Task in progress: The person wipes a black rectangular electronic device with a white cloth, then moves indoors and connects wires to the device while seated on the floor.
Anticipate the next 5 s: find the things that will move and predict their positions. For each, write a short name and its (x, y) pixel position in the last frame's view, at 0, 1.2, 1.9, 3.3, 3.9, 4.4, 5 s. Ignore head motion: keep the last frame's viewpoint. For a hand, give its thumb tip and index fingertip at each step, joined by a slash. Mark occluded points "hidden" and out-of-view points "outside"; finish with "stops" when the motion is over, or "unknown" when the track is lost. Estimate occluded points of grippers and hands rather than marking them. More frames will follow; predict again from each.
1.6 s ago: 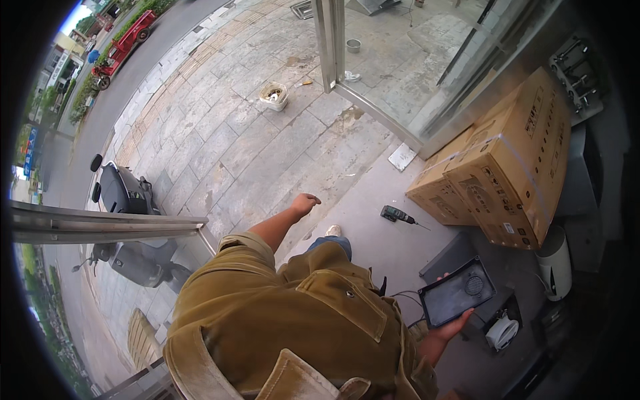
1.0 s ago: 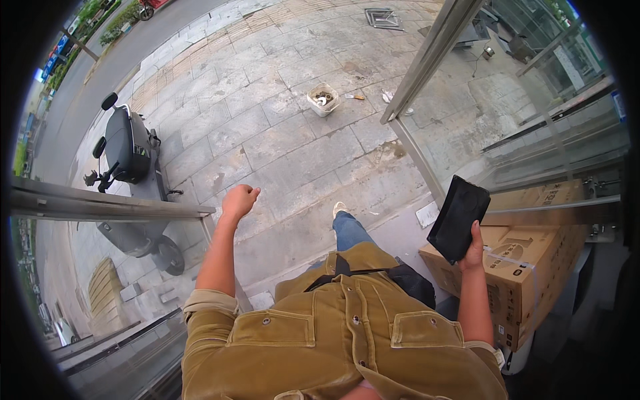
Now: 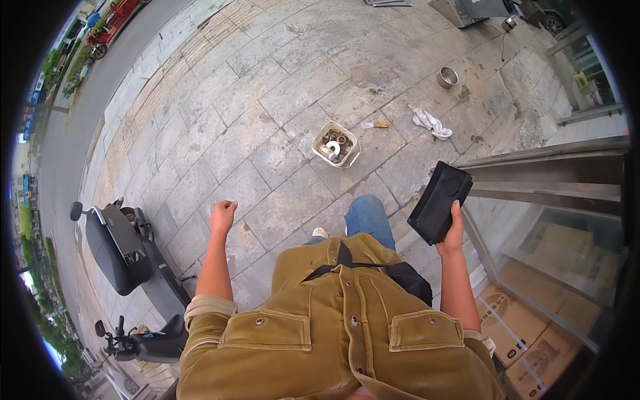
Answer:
black rectangular plastic cover: (439, 202) (381, 131) (396, 130) (372, 124) (357, 121) (348, 98) (328, 92)
left hand: (235, 204)/(232, 206) (373, 96)/(371, 96) (395, 94)/(392, 93) (355, 98)/(353, 102) (348, 107)/(347, 111) (343, 89)/(337, 92) (328, 90)/(328, 93)
right hand: (458, 201)/(440, 194) (391, 132)/(383, 132) (409, 131)/(396, 132) (380, 126)/(373, 126) (366, 121)/(357, 125) (359, 126)/(355, 129) (339, 150)/(347, 149)

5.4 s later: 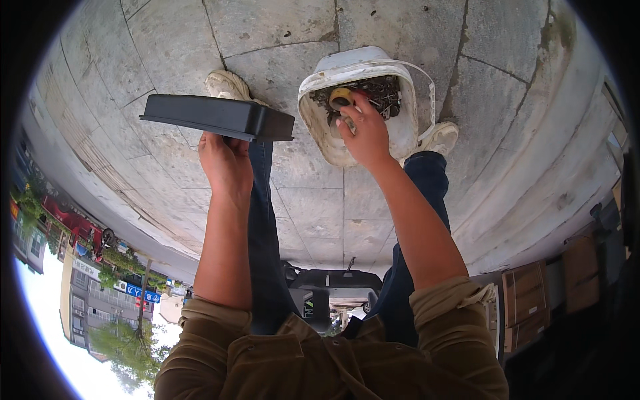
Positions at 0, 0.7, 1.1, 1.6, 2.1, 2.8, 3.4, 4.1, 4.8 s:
black rectangular plastic cover: (218, 117) (216, 111) (215, 110) (219, 103) (265, 362) (538, 346) (566, 346) (574, 348) (583, 340)
left hand: (212, 113)/(223, 122) (210, 113)/(219, 129) (211, 113)/(219, 128) (209, 107)/(219, 127) (171, 376)/(207, 369) (558, 351)/(552, 347) (575, 339)/(577, 334) unknown
right hand: (340, 126)/(344, 112) (332, 104)/(333, 96) (328, 103)/(327, 96) (348, 113)/(346, 117) (531, 351)/(514, 363) (527, 366)/(526, 367) (560, 354)/(561, 352) (572, 349)/(572, 349) (582, 341)/(582, 341)

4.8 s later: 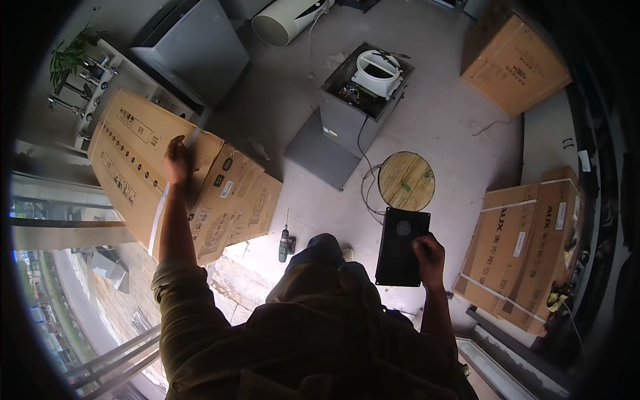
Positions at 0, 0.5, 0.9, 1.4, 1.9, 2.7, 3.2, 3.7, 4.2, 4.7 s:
black rectangular plastic cover: (402, 247) (430, 122) (412, 78) (364, 48) (368, 52) (391, 112) (425, 84) (418, 86) (418, 88) (400, 95)
left hand: (180, 144)/(183, 139) (175, 155)/(177, 151) (169, 159)/(171, 152) (142, 177)/(138, 173) (146, 157)/(138, 158) (379, 102)/(376, 96) (381, 102)/(379, 98) (386, 99)/(390, 94) (377, 80)/(376, 81) (364, 83)/(366, 83)
right hand: (416, 244)/(416, 245) (445, 114)/(442, 119) (427, 59)/(429, 74) (366, 29)/(372, 38) (369, 39)/(371, 45) (387, 98)/(386, 102) (430, 75)/(427, 79) (422, 77)/(421, 81) (423, 78)/(421, 82) (403, 86)/(404, 91)

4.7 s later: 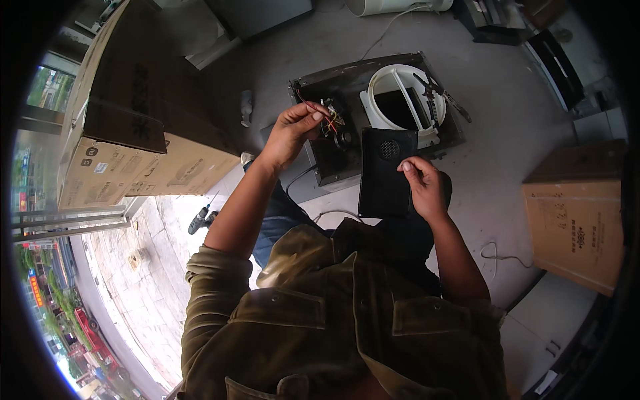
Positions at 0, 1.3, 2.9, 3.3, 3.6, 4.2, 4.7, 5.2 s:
black rectangular plastic cover: (387, 173) (358, 192) (357, 191) (358, 188) (360, 186) (361, 185) (362, 185) (366, 179)
small round speaker with red wire: (337, 121) (355, 165) (353, 167) (355, 167) (357, 166) (357, 167) (349, 161) (354, 161)
left hand: (319, 115)/(325, 117) (361, 147)/(361, 136) (343, 178)/(352, 167) (345, 179)/(352, 168) (348, 177)/(351, 165) (350, 179)/(350, 164) (337, 144)/(338, 142) (361, 163)/(359, 156)
right hand: (405, 163)/(402, 169) (373, 174)/(372, 180) (373, 179)/(372, 183) (375, 179)/(375, 183) (380, 176)/(377, 181) stops

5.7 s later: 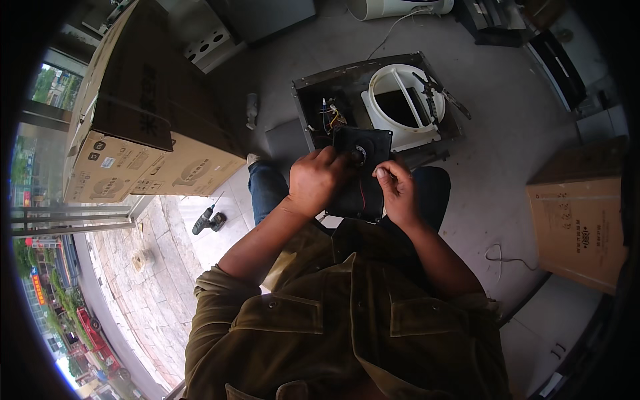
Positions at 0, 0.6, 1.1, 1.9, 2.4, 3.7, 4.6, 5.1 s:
black rectangular plastic cover: (360, 176) (357, 183) (357, 184) (359, 181) (359, 178) (424, 167) (392, 177) (393, 179)
small round speaker with red wire: (358, 155) (356, 153) (356, 157) (354, 158) (356, 156) (434, 145) (411, 154) (397, 159)
left hand: (346, 170)/(351, 156) (351, 165)/(351, 156) (353, 166)/(352, 155) (354, 164)/(347, 154) (353, 162)/(344, 153) (342, 146)/(342, 141) (393, 161)/(390, 151) (393, 155)/(394, 140)
right hand: (378, 170)/(376, 174) (371, 177)/(371, 179) (368, 181)/(370, 179) (366, 184)/(369, 180) (371, 178)/(372, 178) (449, 164)/(442, 166) (406, 174)/(406, 175) (413, 173)/(410, 176)

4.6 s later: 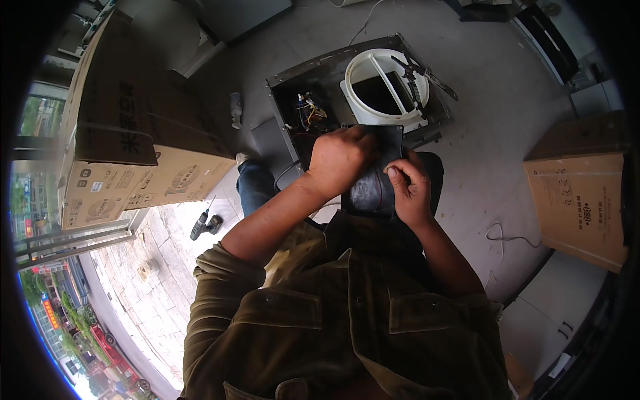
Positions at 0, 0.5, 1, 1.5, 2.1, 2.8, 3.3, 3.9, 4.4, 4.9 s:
black rectangular plastic cover: (374, 172) (376, 173) (415, 169) (397, 166) (366, 175) (364, 178) (363, 179) (362, 178) (367, 172) (362, 179)
small round speaker with red wire: (393, 145) (378, 152) (419, 149) (400, 142) hidden hidden hidden hidden hidden hidden
round black cap: hidden hidden hidden (348, 127) (366, 154) (366, 151) (364, 152) (363, 152) (367, 144) (367, 150)
left hand: (373, 154)/(370, 144) (372, 149)/(372, 133) (348, 143)/(352, 141) (334, 117)/(334, 125) (354, 138)/(349, 130) (358, 165)/(361, 136) (359, 167)/(360, 135) (355, 170)/(359, 138) (350, 148)/(336, 115) (365, 169)/(355, 138)
right hand: (389, 168)/(389, 168) (396, 166)/(394, 169) (437, 169)/(432, 173) (419, 164)/(416, 165) (387, 167)/(387, 170) (383, 169)/(383, 171) (384, 167)/(383, 172) (380, 170)/(379, 172) (388, 161)/(387, 166) (383, 165)/(382, 168)

